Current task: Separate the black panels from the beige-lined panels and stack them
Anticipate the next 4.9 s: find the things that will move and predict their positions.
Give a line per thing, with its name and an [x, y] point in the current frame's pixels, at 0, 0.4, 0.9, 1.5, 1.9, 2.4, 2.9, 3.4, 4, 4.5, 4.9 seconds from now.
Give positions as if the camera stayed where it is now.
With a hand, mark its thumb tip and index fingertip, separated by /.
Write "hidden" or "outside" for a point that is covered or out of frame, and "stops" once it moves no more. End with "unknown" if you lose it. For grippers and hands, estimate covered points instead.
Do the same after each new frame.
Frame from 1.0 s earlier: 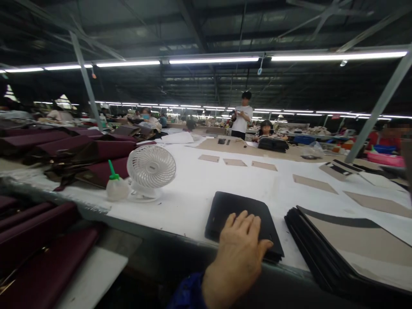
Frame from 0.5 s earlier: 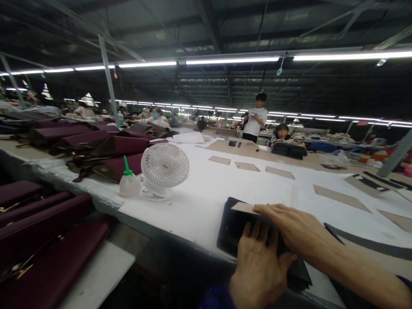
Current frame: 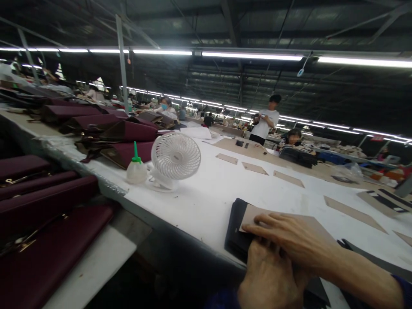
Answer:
beige cardboard sheet: [290, 227] [281, 221] [281, 225] [291, 231] [291, 228] [281, 219] [269, 210] [263, 224] [269, 214] [282, 217] [287, 224]
left hand: [313, 271]/[294, 235] [307, 268]/[293, 227] [308, 267]/[293, 229] [307, 268]/[294, 229] [311, 268]/[290, 226] [311, 271]/[291, 229] [306, 268]/[294, 234] [304, 266]/[286, 236] [311, 271]/[289, 238] [312, 273]/[292, 239] [313, 272]/[295, 238]
right hand: [274, 233]/[244, 226] [263, 223]/[239, 218] [264, 228]/[237, 224] [266, 228]/[239, 224] [266, 224]/[241, 220] [261, 217]/[239, 212] [246, 206]/[231, 204] [256, 237]/[230, 235] [263, 216]/[240, 215] [263, 213]/[242, 211] [260, 221]/[241, 218]

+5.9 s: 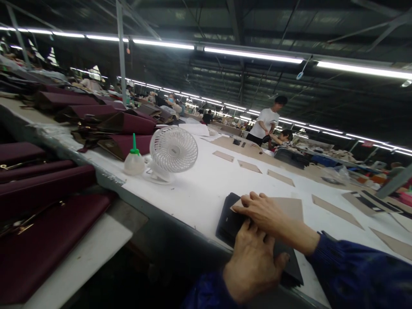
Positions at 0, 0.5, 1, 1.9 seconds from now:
beige cardboard sheet: [272, 211] [269, 206] [274, 211] [276, 220]
left hand: [290, 256]/[278, 231] [293, 257]/[278, 232] [292, 257]/[278, 232] [289, 252]/[274, 224]
right hand: [245, 210]/[232, 207] [247, 209]/[233, 207] [247, 212]/[235, 211] [249, 228]/[234, 229]

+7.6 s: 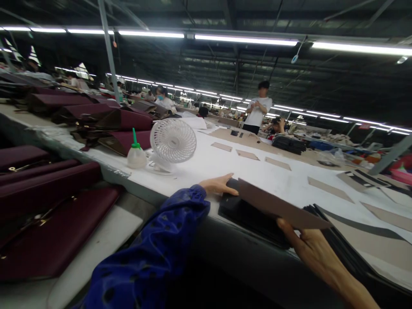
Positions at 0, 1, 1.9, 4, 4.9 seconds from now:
beige cardboard sheet: [278, 206] [247, 229] [232, 237] hidden hidden
beige-lined black panel: [367, 247] [367, 247] [367, 247] [367, 247] [395, 258]
left hand: [238, 194]/[235, 173] [239, 195]/[233, 174] [239, 195]/[236, 179] [227, 178]/[229, 174] [241, 180]/[235, 173]
right hand: [278, 218]/[269, 216] [253, 227]/[236, 208] [257, 227]/[234, 219] unknown

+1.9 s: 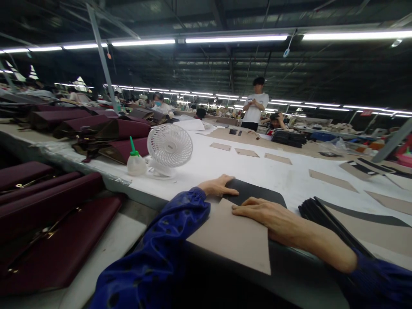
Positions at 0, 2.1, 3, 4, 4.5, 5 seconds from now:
beige-lined black panel: [370, 233] [370, 233] [401, 248] [316, 186] [272, 196] [270, 202]
left hand: [239, 194]/[235, 178] [227, 177]/[229, 173] [240, 178]/[235, 172] [239, 175]/[238, 174] [235, 177]/[238, 175] [236, 181]/[234, 174]

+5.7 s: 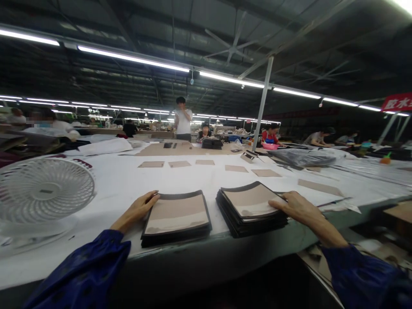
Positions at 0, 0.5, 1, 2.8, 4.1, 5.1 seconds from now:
beige-lined black panel: [232, 184] [218, 170] [180, 203] [176, 209] [178, 211] hidden
beige-lined black panel: hidden [249, 206] [249, 206] [249, 206] [249, 203] [180, 210]
left hand: [160, 196]/[159, 192] [159, 199]/[160, 192] [156, 205]/[159, 202] unknown

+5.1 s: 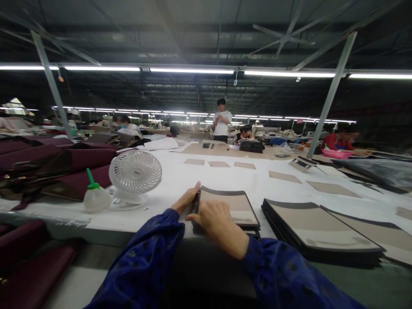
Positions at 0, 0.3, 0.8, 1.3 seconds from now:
beige-lined black panel: [319, 227] [319, 227] [319, 227] [313, 218]
left hand: [202, 183]/[208, 195] [205, 189]/[205, 185] stops
right hand: [189, 209]/[202, 207] [258, 205]/[258, 199] [299, 247]/[300, 224] [304, 209]/[302, 204]

